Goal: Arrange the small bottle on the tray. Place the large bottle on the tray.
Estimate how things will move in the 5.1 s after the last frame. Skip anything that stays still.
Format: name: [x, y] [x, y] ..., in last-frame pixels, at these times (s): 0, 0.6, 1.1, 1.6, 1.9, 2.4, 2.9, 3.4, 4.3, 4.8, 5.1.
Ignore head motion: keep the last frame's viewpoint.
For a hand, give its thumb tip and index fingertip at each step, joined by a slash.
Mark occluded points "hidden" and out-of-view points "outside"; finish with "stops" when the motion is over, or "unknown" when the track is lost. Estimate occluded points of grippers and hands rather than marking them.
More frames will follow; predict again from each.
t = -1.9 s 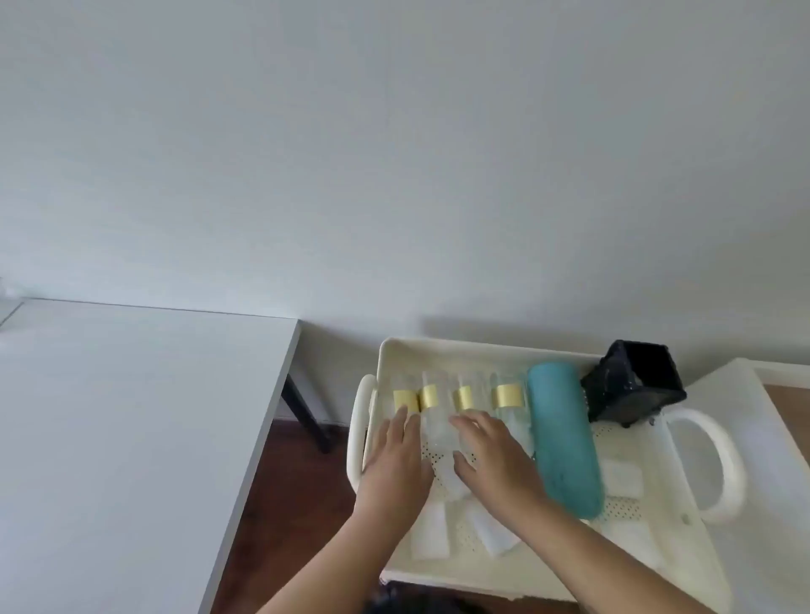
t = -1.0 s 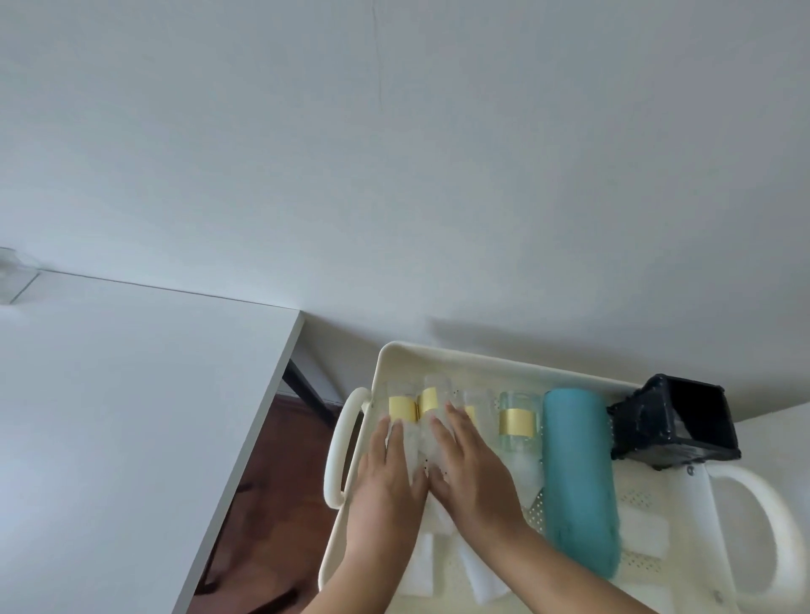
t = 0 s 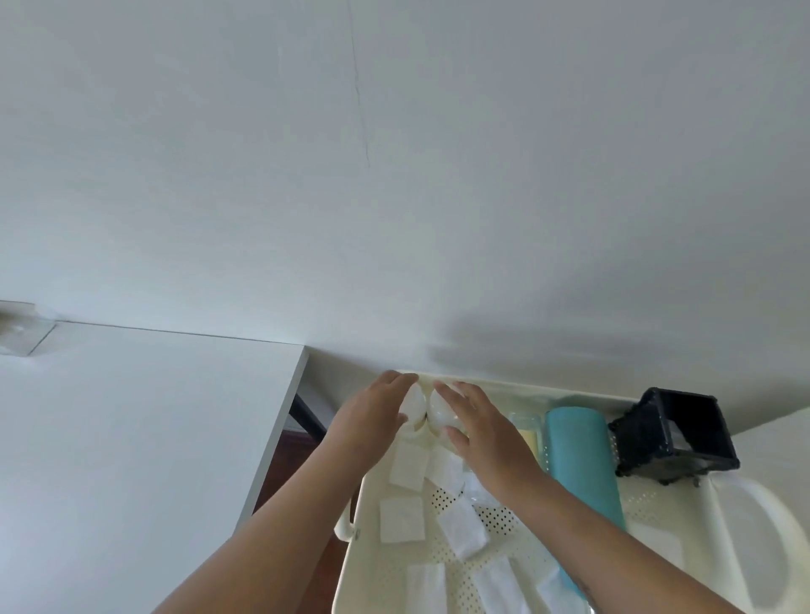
small clear bottle with gold band: [475, 441] [475, 441] [475, 441] [483, 457] [484, 451] [506, 423] [496, 415] [493, 406] hidden hidden [491, 406]
small greenish bottle with gold band: [528, 438] [528, 438] [528, 438] [527, 456] [542, 456] [551, 437] [557, 432] [565, 425] [670, 476] stops
large teal pump bottle: [583, 475] [583, 475] [583, 475] [583, 475] [583, 475] [583, 475] [583, 475] [583, 475] [585, 487] [587, 487] [600, 481]
left hand: [403, 411]/[414, 372] [428, 412]/[434, 382] [480, 502]/[464, 466] [507, 499]/[480, 479] [491, 498]/[471, 466] [505, 439]/[507, 408] [498, 422]/[507, 383] [491, 413]/[502, 374] [530, 443]/[542, 393] [524, 453]/[542, 394] [540, 498]/[560, 439]
right hand: [448, 424]/[439, 381] [462, 431]/[464, 378] [517, 509]/[522, 468] [516, 509]/[525, 466] [527, 515]/[533, 476] [536, 438]/[529, 405] [534, 427]/[528, 395] [530, 421]/[530, 389] [558, 551]/[612, 505] [560, 563]/[622, 506] [585, 545]/[643, 491]

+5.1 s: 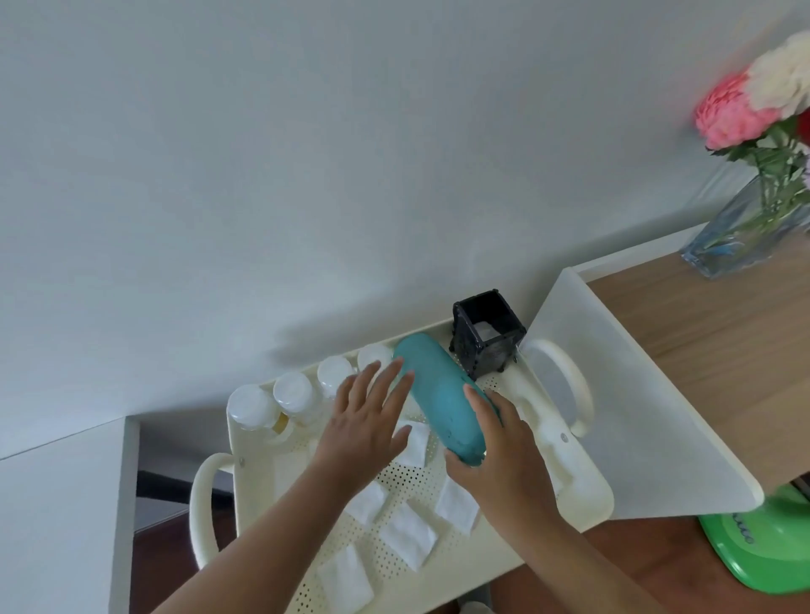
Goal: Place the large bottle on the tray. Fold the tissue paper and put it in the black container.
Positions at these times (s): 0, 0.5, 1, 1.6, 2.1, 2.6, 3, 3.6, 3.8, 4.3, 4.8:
large teal pump bottle: [442, 395] [449, 388] [438, 346] [426, 342] stops
white square tissue pad: [291, 475] [291, 475] [291, 475] [291, 475] [291, 475] [291, 475] [291, 475] [291, 475] [291, 475] [294, 464] [300, 457]
white square tissue pad: [329, 456] [329, 456] [329, 456] [329, 456] [329, 456] [329, 456] [329, 456] [329, 456] [329, 456] [330, 456] [354, 442]
left hand: [407, 435]/[404, 377] [451, 428]/[447, 363] [441, 378]/[423, 315] [426, 358]/[405, 302] [413, 354]/[405, 298] [413, 354]/[405, 305] [335, 374]/[332, 367] [293, 499]/[285, 480] [291, 489]/[281, 470] [291, 472]/[277, 471] [298, 469]/[288, 460]
right hand: [445, 452]/[470, 385] [451, 437]/[474, 376] [448, 346]/[456, 309] [428, 312]/[425, 289] [426, 314]/[432, 298] [427, 313]/[431, 294] [426, 364]/[429, 360] [333, 454]/[332, 436] [329, 458]/[332, 434] [341, 453]/[345, 448] [361, 449]/[368, 445]

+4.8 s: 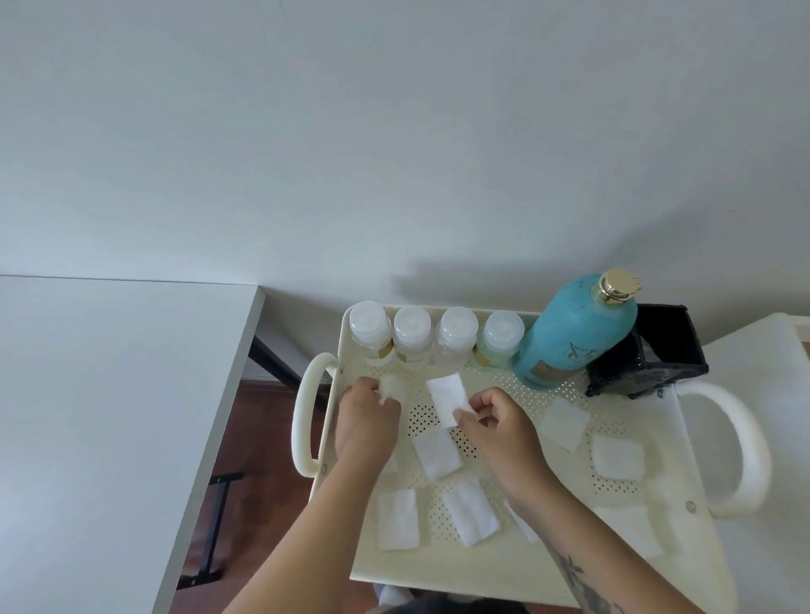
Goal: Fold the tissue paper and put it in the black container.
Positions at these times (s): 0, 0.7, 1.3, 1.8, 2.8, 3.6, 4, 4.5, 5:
white square tissue pad: [392, 389] [501, 389] [611, 367] [633, 373] [636, 376] [683, 333] [660, 342] stops
white square tissue pad: [449, 399] [635, 369] [671, 325] [663, 331] [655, 349] hidden hidden hidden hidden
left hand: [388, 398]/[381, 386] [492, 390]/[494, 389] [599, 367]/[596, 372] [623, 373]/[620, 376] [621, 373]/[622, 377] [497, 402]/[494, 402] [445, 433]/[431, 410] [446, 438]/[434, 418] [444, 436]/[439, 420]
right hand: [458, 410]/[466, 410] [649, 387]/[657, 391] [672, 339]/[668, 335] [682, 343]/[672, 347] [673, 348]/[657, 361] [697, 324]/[702, 328] [670, 336]/[671, 344] [687, 329]/[680, 340] [670, 354]/[683, 395]

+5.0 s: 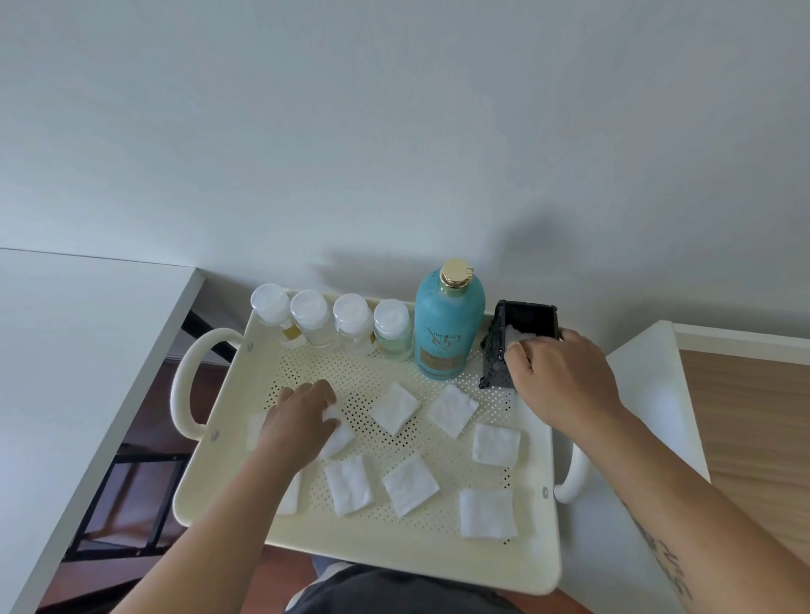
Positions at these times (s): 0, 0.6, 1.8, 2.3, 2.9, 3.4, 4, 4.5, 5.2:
white square tissue pad: [335, 433] [345, 421] [519, 343] [526, 337] [520, 335] [519, 336] [526, 340] hidden hidden
white square tissue pad: [394, 408] [394, 408] [394, 408] [394, 408] [401, 411] [403, 409] [463, 396] [526, 332] [524, 331]
left hand: [336, 415]/[334, 400] [339, 403]/[334, 399] [414, 373]/[407, 374] [398, 401]/[381, 390] [388, 408]/[382, 400] [395, 407]/[390, 404] [454, 393]/[451, 388] [360, 418]/[354, 409] [266, 418]/[280, 404]
right hand: [524, 346]/[532, 385] [541, 334]/[535, 340] [532, 335]/[526, 335] [537, 322]/[529, 319] [545, 335]/[539, 339] [503, 344]/[518, 366] [470, 384]/[469, 382] [544, 313]/[538, 319] [536, 329]/[538, 309]

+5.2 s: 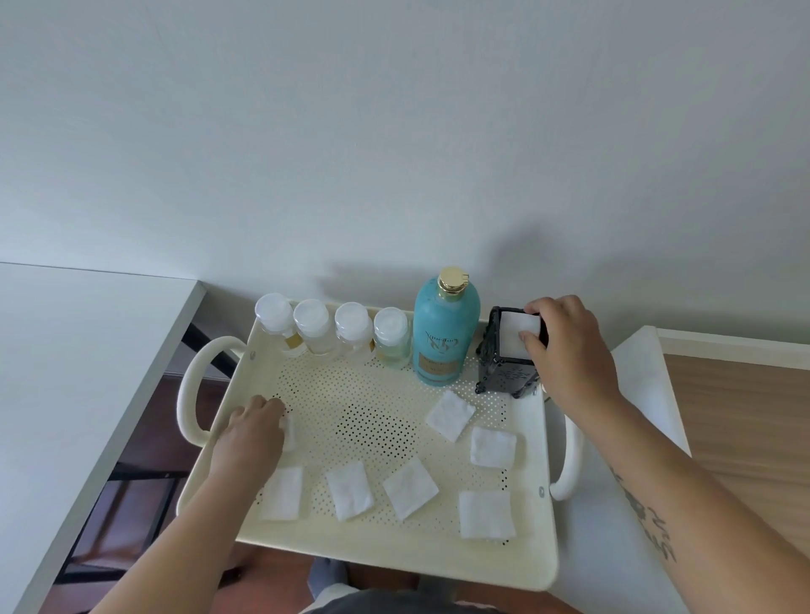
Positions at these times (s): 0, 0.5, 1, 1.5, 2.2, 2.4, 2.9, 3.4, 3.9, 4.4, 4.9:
white square tissue pad: [287, 433] [290, 432] [293, 431] [392, 386] [468, 369] [510, 334] stops
white square tissue pad: [282, 492] [282, 492] [282, 492] [282, 492] [282, 492] [282, 492] [282, 492] [277, 498] [311, 453] [369, 417] [394, 414]
left hand: [268, 425]/[281, 412] [282, 426]/[281, 421] [285, 427]/[286, 417] [380, 388]/[381, 389] [425, 376]/[422, 366] [373, 407]/[366, 399] [299, 488]/[294, 464] [286, 479]/[287, 473] [315, 427]/[317, 421] [370, 397]/[376, 397] [415, 397]/[410, 390]
right hand: [529, 333]/[530, 314] [498, 350]/[513, 363] [494, 352]/[512, 367] [479, 366]/[484, 357] [473, 360]/[471, 356] [518, 326]/[520, 328] [515, 318]/[526, 320] [519, 337]/[519, 341] [497, 344]/[515, 360] [453, 384]/[458, 385] [422, 402]/[424, 399]

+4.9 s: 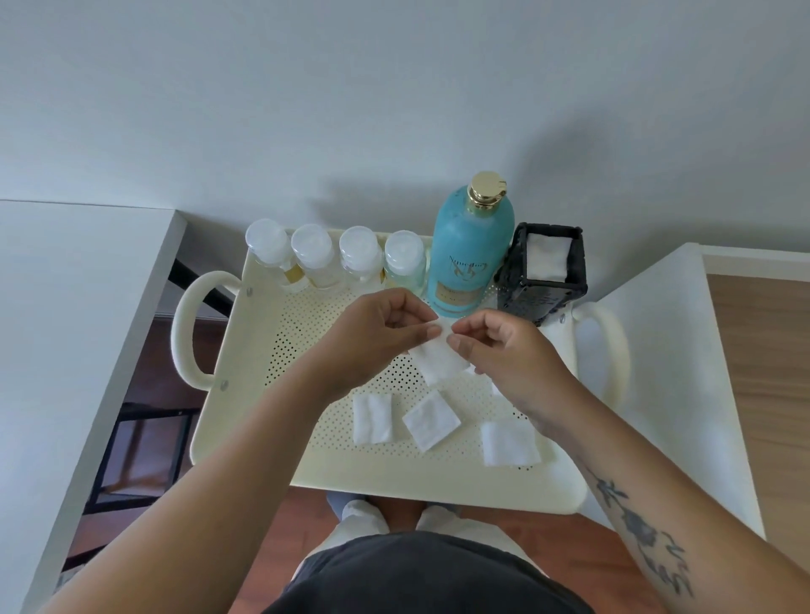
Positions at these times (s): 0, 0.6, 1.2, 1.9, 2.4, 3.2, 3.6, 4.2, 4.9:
white square tissue pad: [439, 353] [542, 230] [544, 249] [548, 248] [546, 253] [546, 253] hidden hidden hidden
white square tissue pad: [372, 418] [372, 418] [368, 430] [373, 417] [409, 352] [474, 306] [555, 254] [548, 255] [548, 253]
left hand: [440, 330]/[434, 323] [378, 389]/[376, 381] [373, 403]/[374, 394] [368, 393]/[365, 393] [395, 334]/[392, 336] [421, 318]/[415, 302] [413, 382]/[406, 375] [425, 418]/[422, 401] [416, 409]/[420, 406]
right hand: [448, 335]/[449, 332] [573, 221]/[574, 222] [561, 244]/[564, 245] [531, 267]/[542, 275] [543, 262]/[549, 265] [492, 291]/[492, 287] [580, 239]/[584, 245] [573, 244]/[578, 254] [547, 259]/[550, 260]

